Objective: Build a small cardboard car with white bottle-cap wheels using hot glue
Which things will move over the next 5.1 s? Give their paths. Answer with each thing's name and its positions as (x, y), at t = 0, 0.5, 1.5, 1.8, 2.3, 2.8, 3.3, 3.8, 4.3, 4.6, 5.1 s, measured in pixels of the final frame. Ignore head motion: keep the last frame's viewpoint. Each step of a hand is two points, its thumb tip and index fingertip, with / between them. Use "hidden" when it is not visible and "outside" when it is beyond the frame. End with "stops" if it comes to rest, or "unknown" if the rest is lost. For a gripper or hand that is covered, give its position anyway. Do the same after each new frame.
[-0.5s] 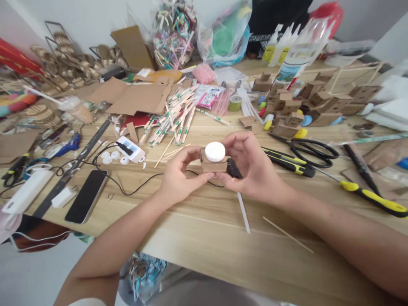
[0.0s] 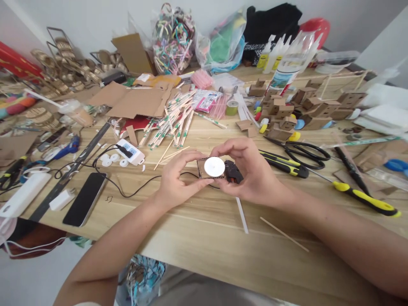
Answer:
small cardboard car with white bottle-cap wheels: (212, 168) (212, 171) (197, 157) (197, 155) (212, 167) (215, 171) (220, 172) (220, 173) (222, 174) (222, 175) (219, 173)
thin wooden stick: (284, 234) (284, 234) (284, 234) (284, 234) (283, 217) (232, 180) (234, 181) (232, 183) (235, 181) (233, 184) (229, 183)
left hand: (213, 177)/(207, 159) (205, 172)/(206, 161) (196, 163)/(195, 151) (196, 161)/(194, 148) (213, 176)/(210, 158) (214, 180)/(218, 158) (212, 182)/(225, 153) (211, 181)/(227, 155) (213, 181)/(227, 155) (214, 183)/(229, 158) (212, 180)/(223, 157)
right hand: (213, 177)/(216, 156) (214, 181)/(214, 161) (238, 141)/(239, 120) (267, 204)/(284, 215) (275, 205)/(274, 216) (245, 183)/(229, 193) (249, 188)/(234, 200) (250, 192)/(234, 199) (248, 189)/(239, 196) (248, 193)/(241, 203) (251, 196)/(238, 203)

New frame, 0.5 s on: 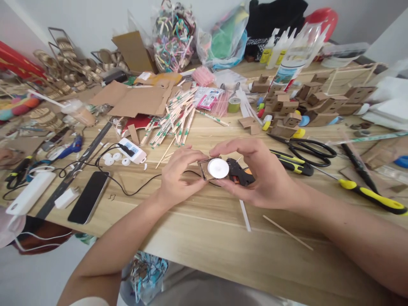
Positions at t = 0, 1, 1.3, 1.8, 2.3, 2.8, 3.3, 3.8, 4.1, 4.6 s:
small cardboard car with white bottle-cap wheels: (214, 169) (199, 155) (199, 153) (214, 165) (217, 169) (222, 170) (222, 171) (224, 172) (224, 174) (221, 171)
thin wooden stick: (288, 232) (288, 232) (288, 232) (287, 216) (234, 178) (236, 179) (235, 181) (237, 179) (236, 182) (231, 181)
left hand: (207, 170)/(207, 159) (197, 161)/(196, 149) (197, 159)/(195, 146) (214, 174)/(212, 156) (216, 178)/(220, 156) (214, 180)/(227, 150) (213, 179)/(229, 152) (215, 179)/(229, 153) (216, 181)/(231, 156) (214, 178)/(224, 155)
right hand: (215, 179)/(216, 159) (240, 138)/(241, 117) (270, 203)/(287, 213) (278, 204)/(278, 214) (248, 181)/(231, 191) (252, 186)/(236, 198) (252, 190)/(236, 198) (251, 187)/(242, 194) (250, 191)/(244, 201) (254, 194)/(240, 201)

